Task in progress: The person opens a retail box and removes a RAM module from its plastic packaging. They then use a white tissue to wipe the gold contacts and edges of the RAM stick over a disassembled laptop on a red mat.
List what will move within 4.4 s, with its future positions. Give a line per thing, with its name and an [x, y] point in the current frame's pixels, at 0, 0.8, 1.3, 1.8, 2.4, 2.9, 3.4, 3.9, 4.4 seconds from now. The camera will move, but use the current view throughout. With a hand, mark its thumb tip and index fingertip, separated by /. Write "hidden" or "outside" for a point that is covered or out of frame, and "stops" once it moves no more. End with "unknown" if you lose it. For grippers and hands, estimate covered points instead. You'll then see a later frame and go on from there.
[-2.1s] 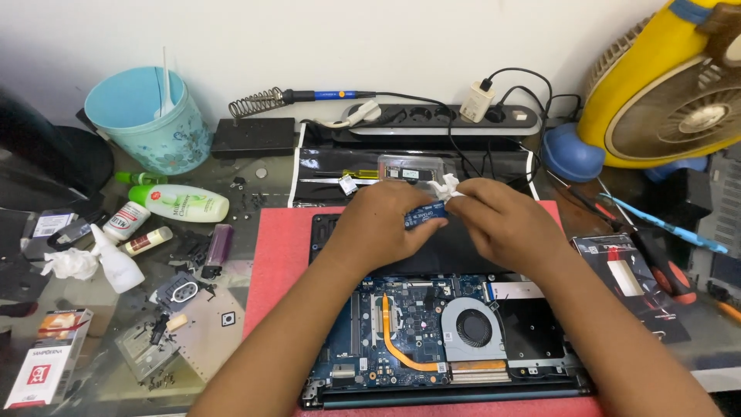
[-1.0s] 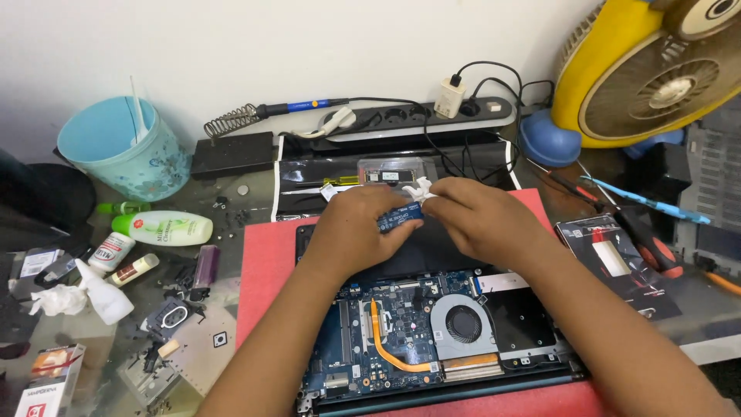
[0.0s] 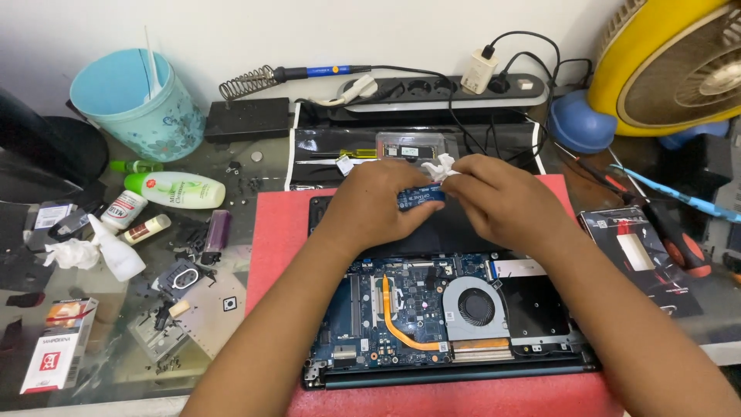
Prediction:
blue memory module with white label: [418, 197] [418, 194] [417, 191] [426, 187] [439, 184] [430, 178] [425, 182] stops
crumpled white tissue: [440, 169] [441, 169] [441, 168] [455, 176] [469, 189] [458, 151] [457, 156] [453, 159] [452, 160]
left hand: [436, 201]/[433, 179] [434, 197]/[432, 177] [436, 193]/[430, 173] [433, 194]/[438, 166] [431, 188]/[446, 164] [426, 189]/[440, 153] [432, 195]/[440, 153] [423, 192]/[435, 146] [421, 192]/[433, 146]
right hand: [457, 192]/[449, 184] [459, 192]/[449, 186] [457, 190]/[449, 186] [455, 189]/[456, 182] [460, 183]/[458, 178] [462, 170]/[459, 161] [464, 175]/[455, 171] [464, 182]/[454, 176] [466, 183]/[454, 178]

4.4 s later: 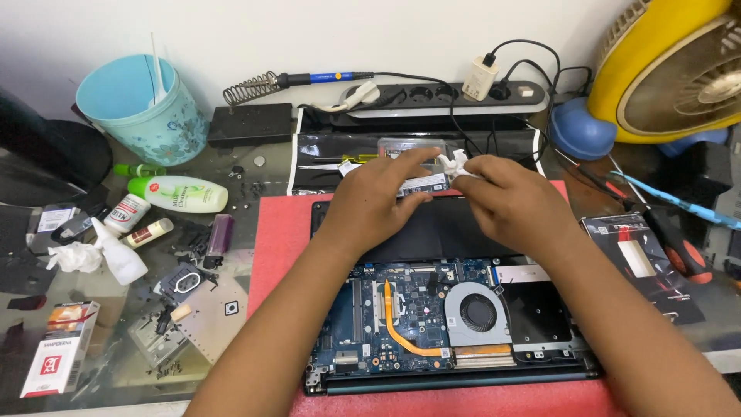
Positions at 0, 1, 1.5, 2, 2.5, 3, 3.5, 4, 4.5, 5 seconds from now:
crumpled white tissue: [454, 166] [456, 163] [455, 164] [465, 156] [486, 172] [478, 180] [478, 183] stops
right hand: [467, 188]/[455, 183] [468, 189]/[458, 181] [468, 188]/[459, 182] [470, 172]/[473, 173] [477, 171]/[471, 169] [469, 182]/[467, 176] [472, 185]/[461, 176] [472, 191]/[458, 180] [472, 191]/[463, 179] [468, 196]/[458, 183]

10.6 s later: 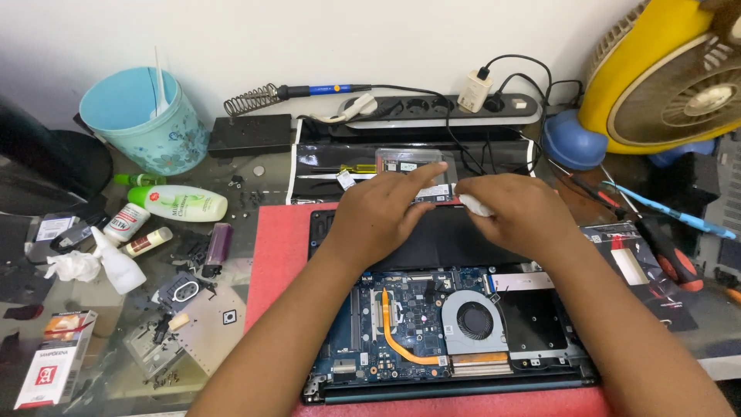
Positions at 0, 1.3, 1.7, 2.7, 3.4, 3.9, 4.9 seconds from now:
blue memory module with white label: [432, 192] [436, 193] [437, 196] [436, 200] [425, 224] stops
crumpled white tissue: [475, 205] [480, 202] [477, 197] [471, 201] [470, 223] stops
left hand: [426, 204]/[438, 167] [427, 203]/[441, 168] [428, 203]/[443, 169] [428, 208]/[446, 170] [429, 240]/[441, 163] stops
right hand: [471, 207]/[460, 189] [474, 196]/[464, 190] [481, 195]/[461, 186] [479, 201]/[459, 190] [469, 231]/[455, 225] stops

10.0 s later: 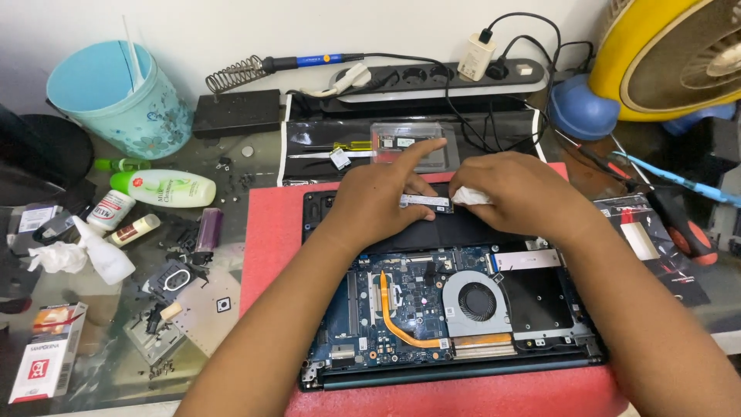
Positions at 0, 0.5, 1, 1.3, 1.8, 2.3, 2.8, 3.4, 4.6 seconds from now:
right hand: [467, 204]/[458, 193] [469, 207]/[455, 194] [472, 204]/[453, 192] [471, 205]/[451, 190] [470, 208]/[452, 189] [467, 210]/[445, 189] [470, 211]/[440, 190] [472, 208]/[443, 189] [471, 208]/[447, 190]

